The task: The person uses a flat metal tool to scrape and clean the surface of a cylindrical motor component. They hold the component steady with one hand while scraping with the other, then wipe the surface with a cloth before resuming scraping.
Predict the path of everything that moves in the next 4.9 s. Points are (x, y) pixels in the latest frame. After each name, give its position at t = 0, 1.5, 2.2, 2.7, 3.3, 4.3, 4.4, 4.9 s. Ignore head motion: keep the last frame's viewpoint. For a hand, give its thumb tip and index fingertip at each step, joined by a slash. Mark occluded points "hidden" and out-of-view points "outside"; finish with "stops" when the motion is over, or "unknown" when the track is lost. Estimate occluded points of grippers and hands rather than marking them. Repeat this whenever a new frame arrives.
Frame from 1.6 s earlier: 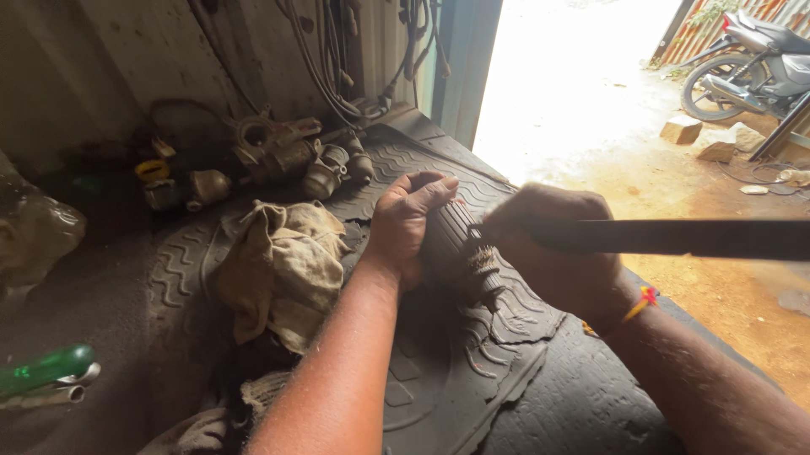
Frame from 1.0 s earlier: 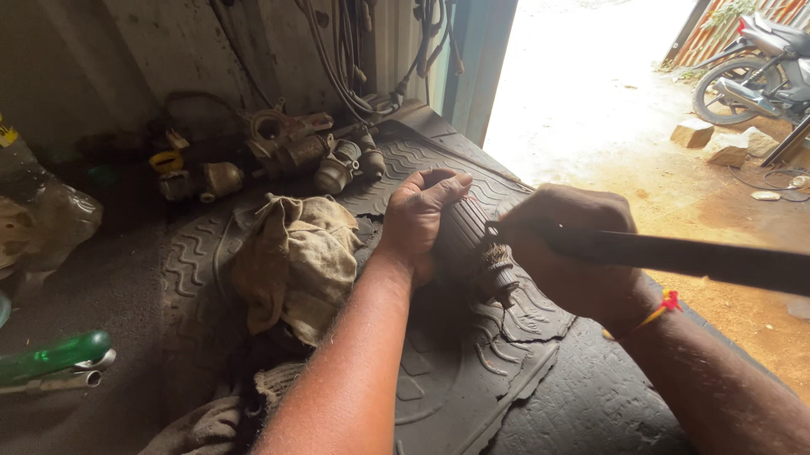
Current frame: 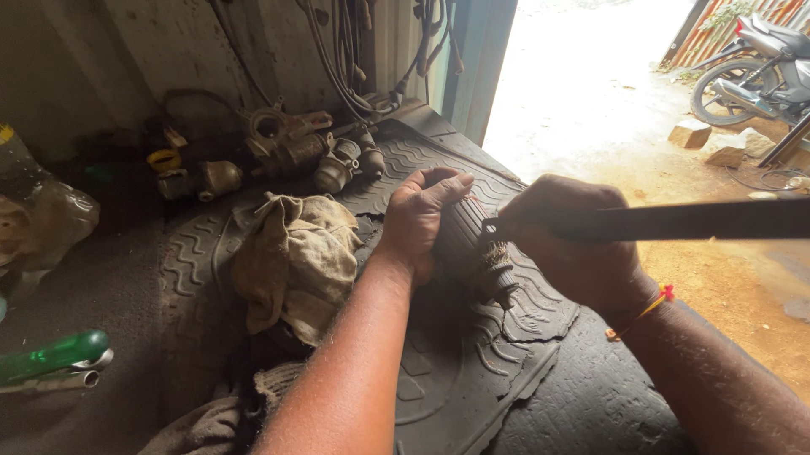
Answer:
cylindrical motor armature: (471, 243) (461, 249) (459, 249) (465, 248) (456, 247) stops
flat dark hacksaw blade: (652, 222) (654, 255) (660, 235) (651, 248) (664, 236) (656, 259) (657, 258) (666, 230)
left hand: (464, 178)/(459, 173) (446, 174)/(450, 171) (445, 174)/(446, 168) (449, 174)/(447, 171) (442, 168)/(442, 169) (435, 171)/(437, 172) stops
right hand: (511, 224)/(505, 223) (491, 217)/(484, 207) (513, 219)/(509, 213) (496, 216)/(494, 211) (496, 224)/(496, 229) (484, 212)/(481, 207) (486, 217)/(484, 214) (495, 239)/(502, 245)

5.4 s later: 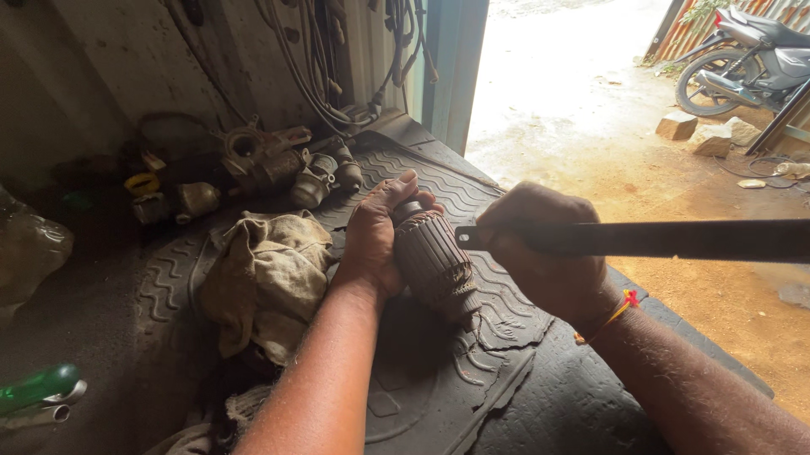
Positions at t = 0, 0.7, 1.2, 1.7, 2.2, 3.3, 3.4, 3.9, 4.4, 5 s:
cylindrical motor armature: (434, 258) (436, 258) (436, 257) (439, 256) (450, 248) (432, 260) (431, 260) (434, 263) (441, 259) (431, 259)
flat dark hacksaw blade: (635, 239) (637, 251) (636, 238) (640, 217) (649, 203) (646, 221) (642, 227) (628, 246) (630, 245) (635, 246)
left hand: (405, 175)/(413, 181) (407, 178)/(412, 182) (409, 175)/(415, 182) (409, 175)/(417, 177) (424, 165)/(431, 168) (412, 180)/(416, 184) (406, 178)/(414, 182) (407, 178)/(413, 187) (408, 179)/(420, 181) (408, 177)/(412, 185)
right hand: (488, 231)/(481, 232) (479, 232)/(474, 234) (486, 242)/(482, 242) (518, 213)/(507, 211) (545, 189)/(531, 193) (489, 217)/(486, 202) (496, 211)/(495, 197) (469, 221)/(471, 219) (467, 220)/(467, 215) (476, 231)/(475, 236)

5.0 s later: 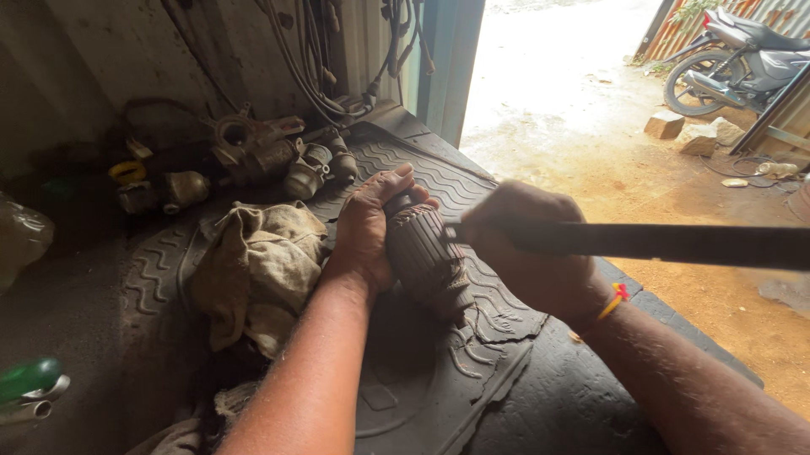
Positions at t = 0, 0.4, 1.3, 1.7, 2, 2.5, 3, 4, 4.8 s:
right hand: (472, 226)/(471, 231) (479, 234)/(481, 241) (467, 225)/(469, 229) (471, 230)/(473, 231) (458, 215)/(456, 213) (459, 224)/(464, 224) (493, 227)/(492, 229) (472, 231)/(472, 231) (461, 212)/(463, 214)

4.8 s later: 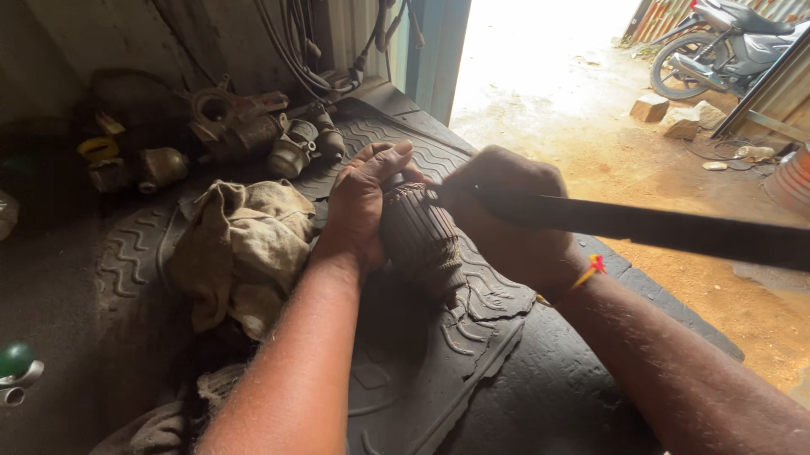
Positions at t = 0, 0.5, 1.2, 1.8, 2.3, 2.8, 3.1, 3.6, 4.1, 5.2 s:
flat dark hacksaw blade: (623, 221) (620, 220) (618, 218) (620, 211) (615, 216) (611, 214) (613, 221) (612, 234) (614, 216) (607, 237)
right hand: (450, 195)/(452, 197) (465, 220)/(468, 224) (472, 221)/(475, 223) (484, 219)/(480, 217) (466, 199)/(464, 189) (456, 197)/(456, 191) (452, 203)/(447, 203) (452, 199)/(451, 199) (457, 206)/(454, 205) (462, 217)/(460, 215)

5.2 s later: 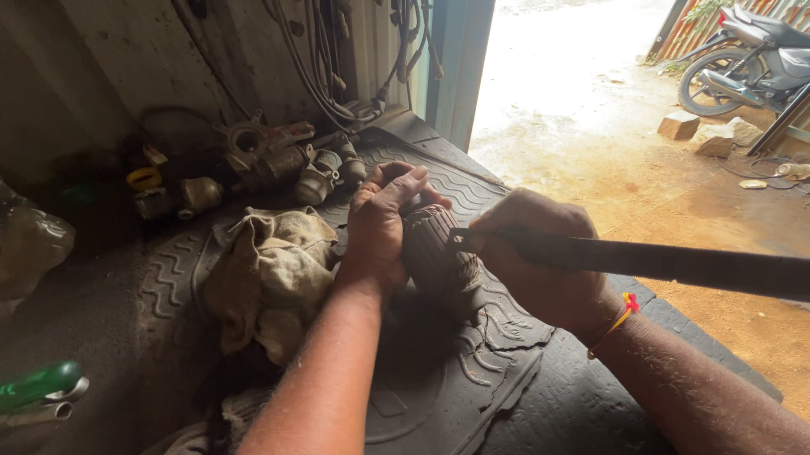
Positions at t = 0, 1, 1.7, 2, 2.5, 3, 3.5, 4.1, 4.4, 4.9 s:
flat dark hacksaw blade: (633, 258) (641, 247) (642, 241) (636, 244) (631, 258) (627, 239) (625, 221) (629, 212) (626, 217) (627, 220)
right hand: (482, 238)/(480, 236) (484, 239)/(483, 240) (495, 216)/(498, 210) (478, 219)/(483, 210) (470, 228)/(473, 218) (467, 211)/(472, 201) (465, 206)/(464, 199) (480, 208)/(480, 200) (465, 208)/(468, 197) (470, 215)/(470, 214)

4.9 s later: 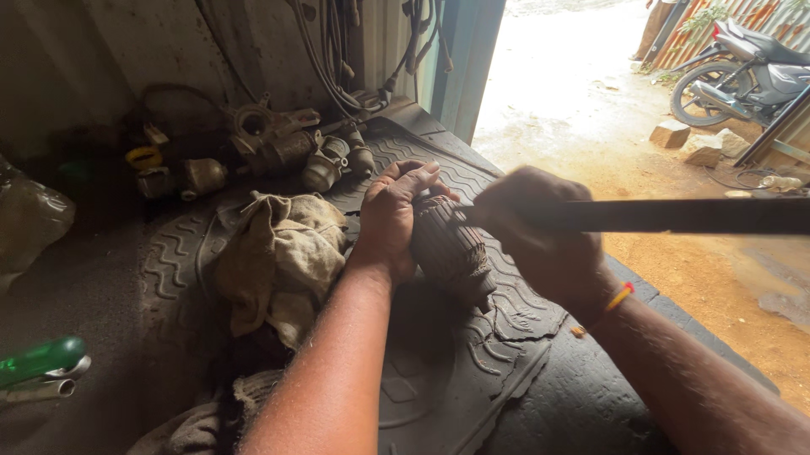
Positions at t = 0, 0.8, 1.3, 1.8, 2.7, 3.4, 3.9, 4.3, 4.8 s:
flat dark hacksaw blade: (635, 216) (636, 241) (639, 243) (632, 236) (636, 235) (633, 244) (637, 233) (640, 242) (637, 260)
right hand: (478, 208)/(477, 207) (480, 219)/(483, 218) (488, 226)/(491, 226) (490, 223)/(491, 222) (494, 227)/(491, 228) (488, 227)/(491, 228) (493, 238)/(495, 240) (498, 225)/(498, 225) (468, 216)/(466, 212)

